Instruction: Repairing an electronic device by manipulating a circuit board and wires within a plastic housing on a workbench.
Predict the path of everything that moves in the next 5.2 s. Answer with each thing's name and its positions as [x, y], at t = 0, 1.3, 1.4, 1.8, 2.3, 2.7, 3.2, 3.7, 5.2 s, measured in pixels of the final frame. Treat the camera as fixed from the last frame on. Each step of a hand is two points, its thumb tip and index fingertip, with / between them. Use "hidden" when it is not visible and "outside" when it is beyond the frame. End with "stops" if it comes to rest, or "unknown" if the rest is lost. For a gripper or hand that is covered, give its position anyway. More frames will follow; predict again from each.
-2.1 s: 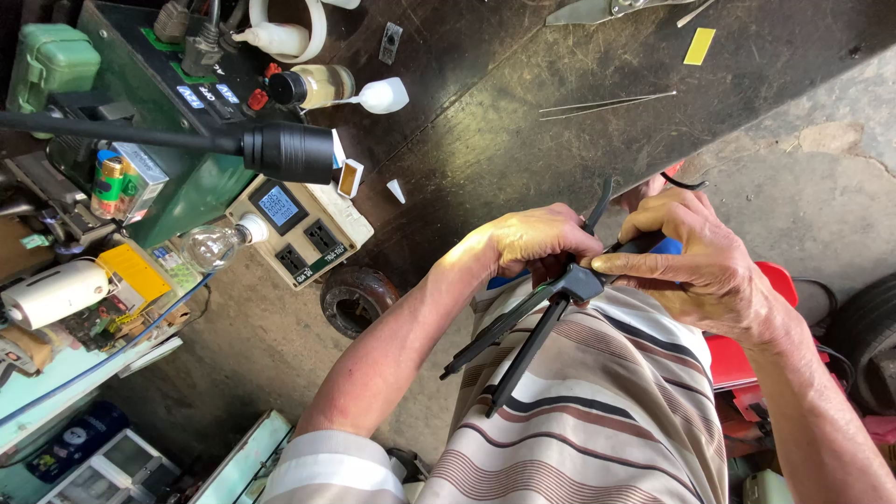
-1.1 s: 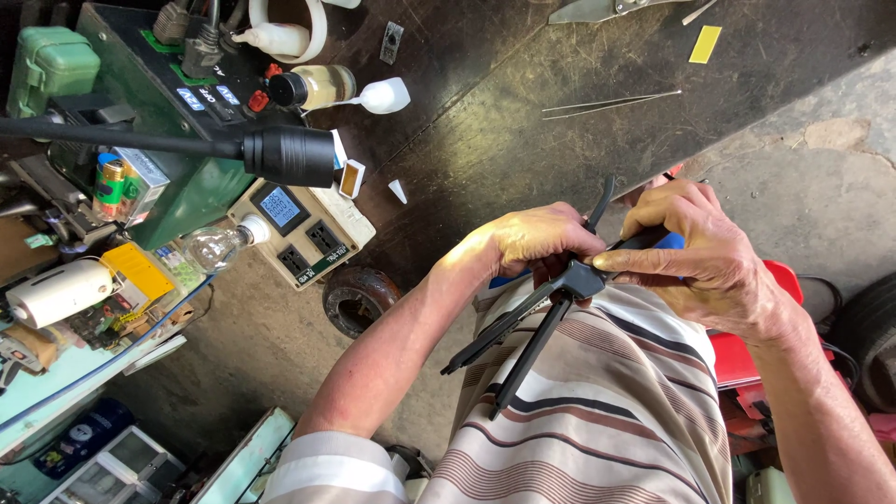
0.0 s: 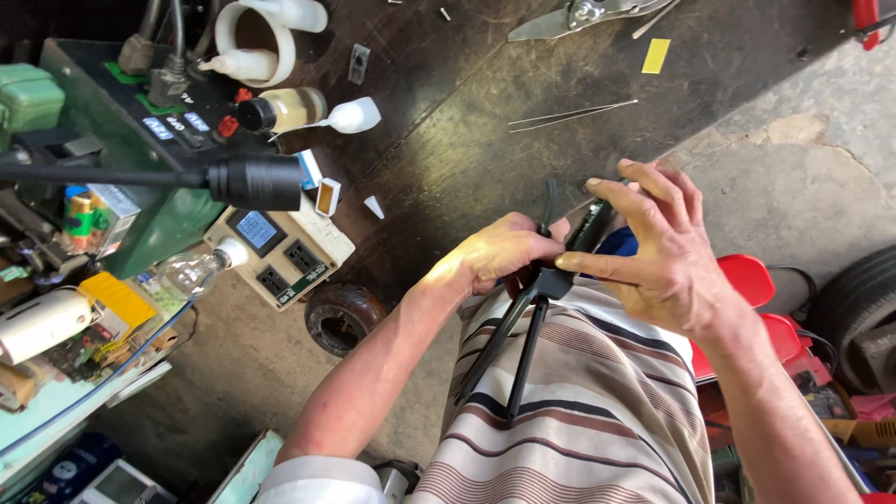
black hair straightener with exposed circuit board and cord: [539, 287] [560, 293] [562, 292] [564, 291] [568, 294] [568, 293] [563, 295] [539, 284] [548, 267]
long black plastic housing cover: [554, 281] [577, 300] [578, 300] [578, 299] [582, 303] [582, 302] [575, 306] [551, 328] outside
left hand: [565, 257]/[546, 255] [589, 274]/[572, 272] [589, 278]/[573, 274] [580, 275]/[567, 275] [579, 276]/[564, 267] [582, 277]/[570, 272] [571, 277]/[541, 281] [552, 268]/[528, 264] [566, 250]/[565, 236]
right hand: [581, 255]/[559, 257] [585, 284]/[595, 271] [586, 284]/[596, 271] [587, 290]/[590, 276] [591, 292]/[602, 268] [592, 292]/[605, 268] [584, 298]/[594, 270] [569, 319]/[575, 297] [798, 56]/[817, 51]

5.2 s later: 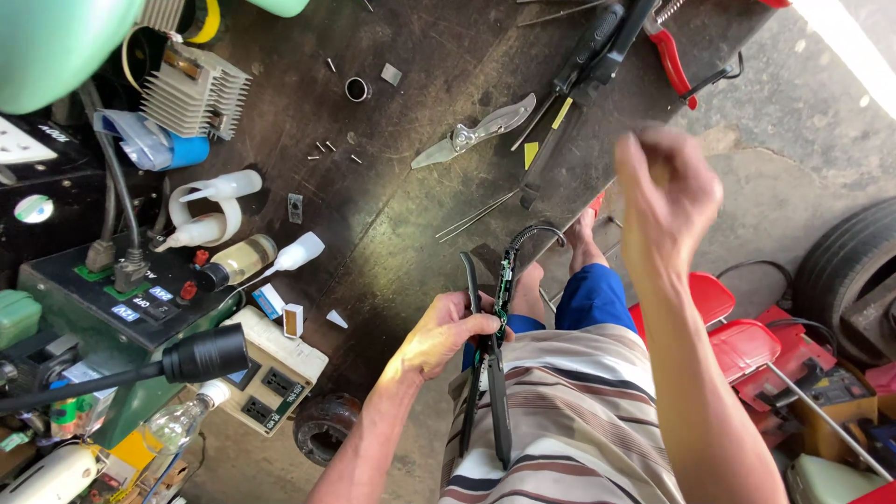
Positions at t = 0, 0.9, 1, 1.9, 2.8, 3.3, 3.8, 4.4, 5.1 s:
black hair straightener with exposed circuit board and cord: [494, 343] [508, 355] [509, 356] [512, 357] [507, 356] [505, 350] [509, 343] [516, 357] [521, 363]
black-handled flat screwdriver: [571, 73] [571, 73] [571, 73] [571, 73] [541, 102] [573, 84] [571, 328] [553, 332] [597, 354]
left hand: [505, 325]/[504, 310] [521, 338]/[515, 326] [525, 336]/[518, 326] [523, 344]/[526, 343] [506, 343]/[512, 341] [508, 336]/[512, 331] [511, 331]/[516, 331] [522, 343]/[517, 329] [530, 345]/[527, 341]
right hand: [626, 144]/[638, 139] [517, 339]/[508, 330] [520, 339]/[509, 329] [515, 348]/[513, 341] [574, 96]/[546, 72] [582, 74]/[552, 60] [590, 337]/[560, 321] [558, 341]/[567, 355] [556, 357]/[562, 371]

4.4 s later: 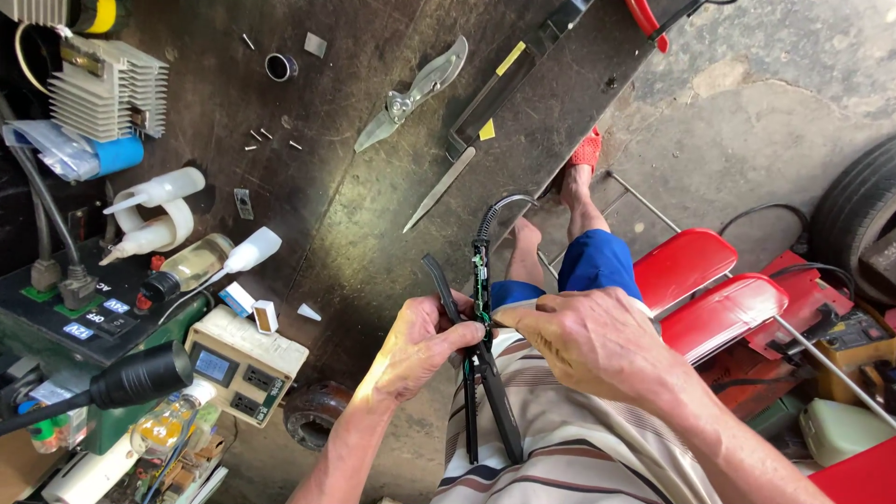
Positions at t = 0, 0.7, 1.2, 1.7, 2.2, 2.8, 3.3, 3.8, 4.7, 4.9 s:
black hair straightener with exposed circuit board and cord: [483, 344] [486, 352] [485, 355] [486, 357] [485, 359] [485, 362] [485, 360] [483, 361] [455, 361] [454, 361]
black-handled flat screwdriver: [511, 322] [567, 337] [568, 343] [569, 349] [571, 355] [572, 365] [578, 389] [577, 395] [561, 365] [566, 353]
left hand: [488, 331]/[484, 315] [494, 333]/[493, 328] [492, 338]/[493, 333] [496, 339]/[493, 337] [483, 346]/[490, 340] [476, 345]/[480, 353] [481, 340]/[486, 340] [487, 341]/[490, 349] [456, 336]/[457, 329] [453, 336]/[455, 329]
right hand: [516, 331]/[529, 344] [524, 343]/[532, 356] [518, 343]/[528, 357] [517, 344]/[529, 361] [537, 365]/[523, 358] [519, 365]/[509, 353] [540, 385]/[520, 352] [526, 370]/[520, 357] [530, 346]/[523, 353] [533, 348]/[528, 333]

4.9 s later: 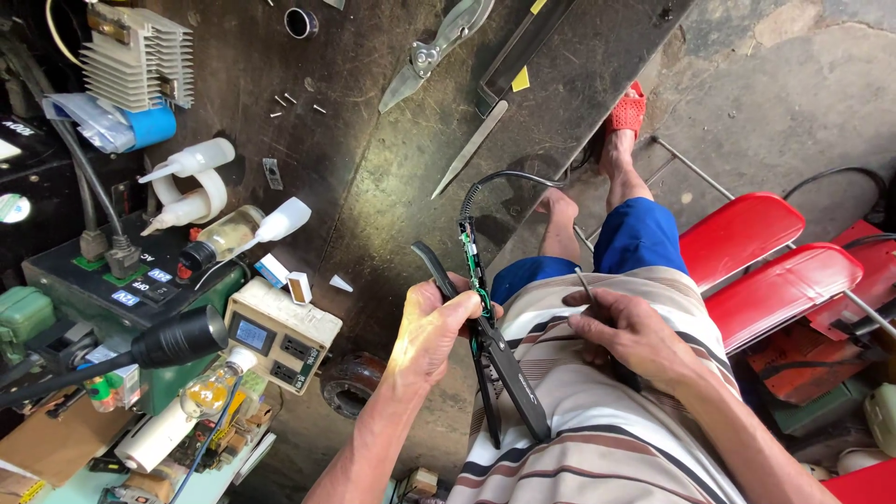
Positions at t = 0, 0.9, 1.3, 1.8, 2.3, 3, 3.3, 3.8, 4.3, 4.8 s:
black hair straightener with exposed circuit board and cord: [486, 333] [452, 332] [503, 318] [556, 296] [602, 309] [626, 310] stops
black-handled flat screwdriver: [605, 328] [643, 202] [541, 263] [671, 191] [659, 256] [655, 280] [649, 275] [641, 277] stops
left hand: [485, 308]/[486, 300] [451, 309]/[450, 297] [493, 308]/[480, 309] [542, 292]/[548, 280] [586, 306]/[587, 293] [615, 307]/[618, 301] [613, 302]/[613, 305] [616, 305]/[614, 314] [623, 305]/[622, 316] [624, 317]/[624, 312]
right hand: [569, 322]/[564, 307] [603, 199]/[602, 181] [514, 270]/[516, 276] [640, 201]/[629, 185] [637, 272]/[636, 271] [631, 300]/[620, 301] [630, 297]/[619, 294] [628, 298]/[628, 300] stops

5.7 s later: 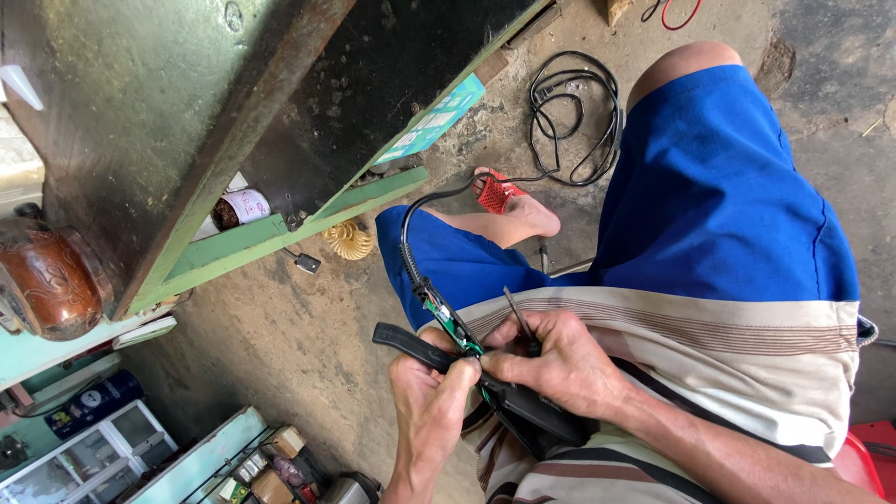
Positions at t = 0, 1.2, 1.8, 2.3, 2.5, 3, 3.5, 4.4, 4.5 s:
black hair straightener with exposed circuit board and cord: [483, 371] [481, 367] [475, 358] [481, 350] [478, 336] [481, 337] [485, 331] [491, 335] [492, 337]
black-handled flat screwdriver: [532, 342] [537, 337] [532, 334] [530, 323] [531, 314] [540, 310] stops
left hand: [471, 365]/[461, 375] [468, 358]/[455, 369] [463, 350]/[451, 363] [467, 341]/[458, 348] [462, 320]/[451, 333] [471, 332]/[457, 342] [478, 320]/[464, 330] [480, 336]/[478, 334] [481, 337]/[478, 334]
right hand: [483, 363]/[487, 358] [491, 351]/[485, 358] [480, 363]/[479, 347] [482, 360]/[485, 337] [482, 343]/[485, 319] [490, 326]/[496, 330] [487, 314]/[496, 325] [493, 317]/[506, 332] [496, 320]/[509, 335]

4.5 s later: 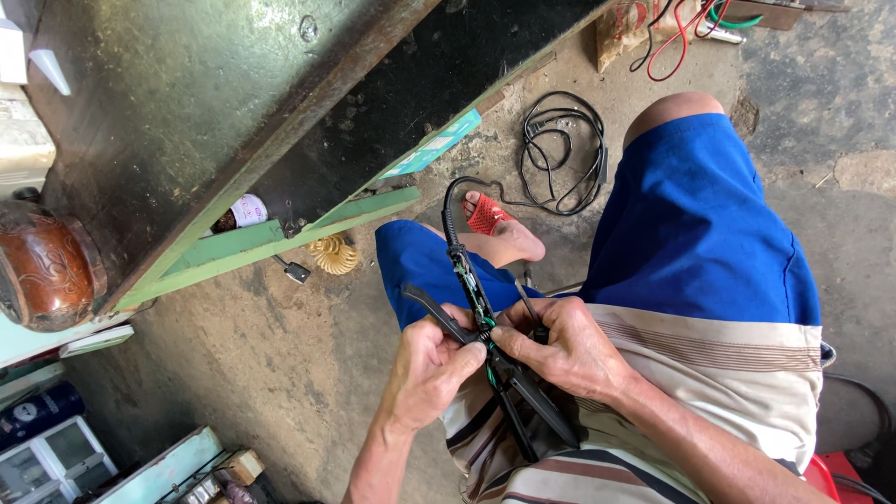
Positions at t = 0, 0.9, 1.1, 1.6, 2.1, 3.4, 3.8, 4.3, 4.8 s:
black hair straightener with exposed circuit board and cord: [493, 347] [494, 358] [493, 357] [483, 363] [483, 362] [463, 365] [474, 362] stops
black-handled flat screwdriver: [539, 328] [538, 336] [536, 335] [530, 336] [533, 336] [512, 329] [524, 326] [527, 324] [526, 334]
left hand: [484, 346]/[481, 344] [505, 371]/[499, 339] [504, 370]/[498, 340] [466, 359]/[480, 331] [456, 366]/[475, 315] [445, 374]/[447, 356] [459, 375]/[459, 359] [462, 372]/[464, 351] [464, 371]/[468, 354]
right hand: [496, 331]/[508, 347] [497, 344]/[503, 354] [496, 343]/[504, 356] [489, 347]/[499, 362] [490, 349]/[505, 362] [467, 348]/[479, 359] [479, 350]/[487, 355] [482, 347]/[491, 352] [475, 350]/[490, 357]

